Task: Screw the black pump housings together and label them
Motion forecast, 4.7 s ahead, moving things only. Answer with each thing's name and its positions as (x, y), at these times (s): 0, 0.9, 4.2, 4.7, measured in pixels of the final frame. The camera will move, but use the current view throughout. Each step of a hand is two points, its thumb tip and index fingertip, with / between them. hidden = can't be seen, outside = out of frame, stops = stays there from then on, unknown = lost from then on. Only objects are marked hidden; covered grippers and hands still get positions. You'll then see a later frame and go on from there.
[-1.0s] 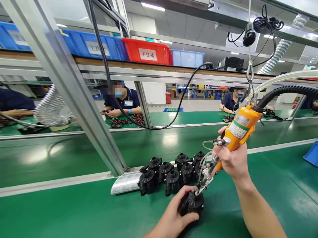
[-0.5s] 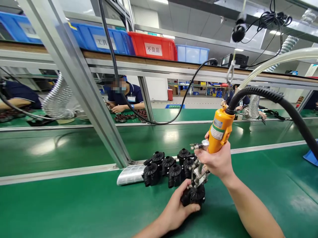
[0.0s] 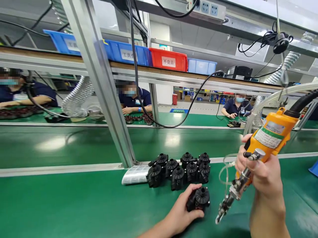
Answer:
orange electric screwdriver: (261, 147) (217, 154) (241, 143) (221, 145)
black pump housing: (200, 199) (200, 202) (231, 180) (231, 180)
left hand: (203, 218)/(201, 188) (204, 214)/(206, 198) (199, 197)/(198, 188) (200, 196)/(198, 188)
right hand: (240, 160)/(244, 141) (188, 174)/(204, 156) (219, 152)/(229, 139) (197, 154)/(210, 146)

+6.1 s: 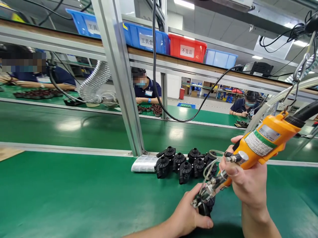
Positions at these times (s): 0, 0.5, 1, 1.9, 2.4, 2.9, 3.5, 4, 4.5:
orange electric screwdriver: (248, 151) (251, 149) (227, 150) (312, 165) (279, 154) (254, 146) (262, 147) (236, 151) (299, 155)
black pump housing: (206, 204) (206, 204) (206, 203) (227, 192) stops
black pump housing: hidden hidden hidden hidden hidden (178, 212) (196, 204) (196, 207) (201, 203)
left hand: (215, 230)/(213, 188) (215, 233)/(214, 188) (216, 230)/(214, 181) (141, 176)/(148, 168) unknown
right hand: (222, 164)/(235, 140) (224, 163)/(235, 141) (199, 165)/(215, 152) outside/(315, 144) unknown

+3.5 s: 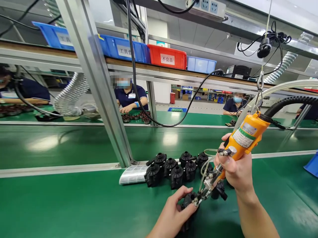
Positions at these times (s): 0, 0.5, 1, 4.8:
orange electric screwdriver: (239, 143) (218, 150) (268, 146) hidden
left hand: (198, 202)/(195, 196) (199, 203)/(196, 196) outside/(196, 192) unknown
right hand: (215, 156)/(225, 140) (194, 163)/(207, 150) (247, 156)/(252, 141) unknown

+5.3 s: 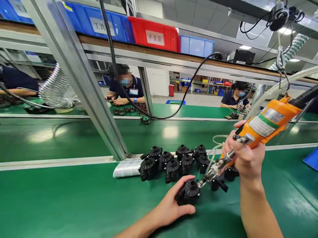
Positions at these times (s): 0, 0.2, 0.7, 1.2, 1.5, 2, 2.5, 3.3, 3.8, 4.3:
orange electric screwdriver: hidden hidden (235, 133) (217, 134) (243, 134) (232, 142) (217, 143) (287, 138) (293, 132) (261, 132)
black pump housing: (218, 182) (218, 182) (218, 182) (218, 182) (218, 182) (218, 182) (218, 182) (218, 182) (216, 178) (204, 184)
black pump housing: (190, 192) (188, 191) (188, 191) (188, 191) (188, 192) (189, 193) (187, 194) (195, 212) (200, 218) (200, 218)
left hand: (194, 210)/(193, 179) (195, 206)/(193, 180) (194, 208)/(194, 181) (195, 208)/(192, 180) (195, 208)/(194, 182) (199, 208)/(197, 182) (199, 208)/(198, 185) (193, 223)/(199, 189) (219, 194)/(218, 169) (207, 201)/(206, 176)

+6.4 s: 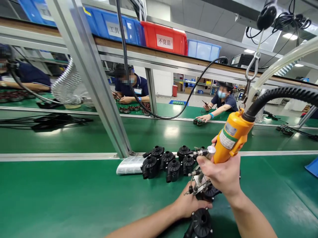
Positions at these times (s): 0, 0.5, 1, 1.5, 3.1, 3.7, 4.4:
orange electric screwdriver: (225, 144) (286, 147) (286, 134) (275, 132) (298, 140) (250, 135) (246, 133)
black pump housing: (208, 192) (214, 205) stops
black pump housing: (205, 164) (205, 164) (205, 164) (209, 175) (213, 178) (211, 180) (211, 181)
left hand: (214, 207)/(215, 183) (200, 219)/(211, 184) (209, 177)/(201, 159) (211, 188)/(207, 165) (217, 194)/(213, 173) (218, 193)/(216, 173) (218, 193)/(217, 176)
right hand: (196, 156)/(212, 145) (251, 145)/(264, 137) (259, 134)/(268, 130) (250, 131)/(261, 127) (269, 142)/(276, 135) (224, 140)/(236, 131) (225, 139)/(235, 132)

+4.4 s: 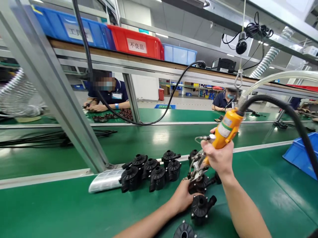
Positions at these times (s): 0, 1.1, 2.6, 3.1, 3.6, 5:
orange electric screwdriver: (223, 134) (271, 128) (224, 126) (230, 126) (245, 129) (251, 129)
black pump housing: (199, 184) (207, 193) stops
black pump housing: (194, 157) (194, 157) (198, 169) (199, 171) (203, 174) (204, 173)
left hand: (205, 196)/(205, 178) (196, 176)/(193, 167) (203, 180)/(202, 162) (203, 181)/(200, 161) (210, 184)/(207, 168) (178, 163)/(178, 161)
right hand: (203, 141)/(214, 133) (250, 126)/(259, 123) (207, 130)/(218, 127) (215, 126)/(225, 125) (226, 131)/(233, 124) (236, 131)/(241, 125)

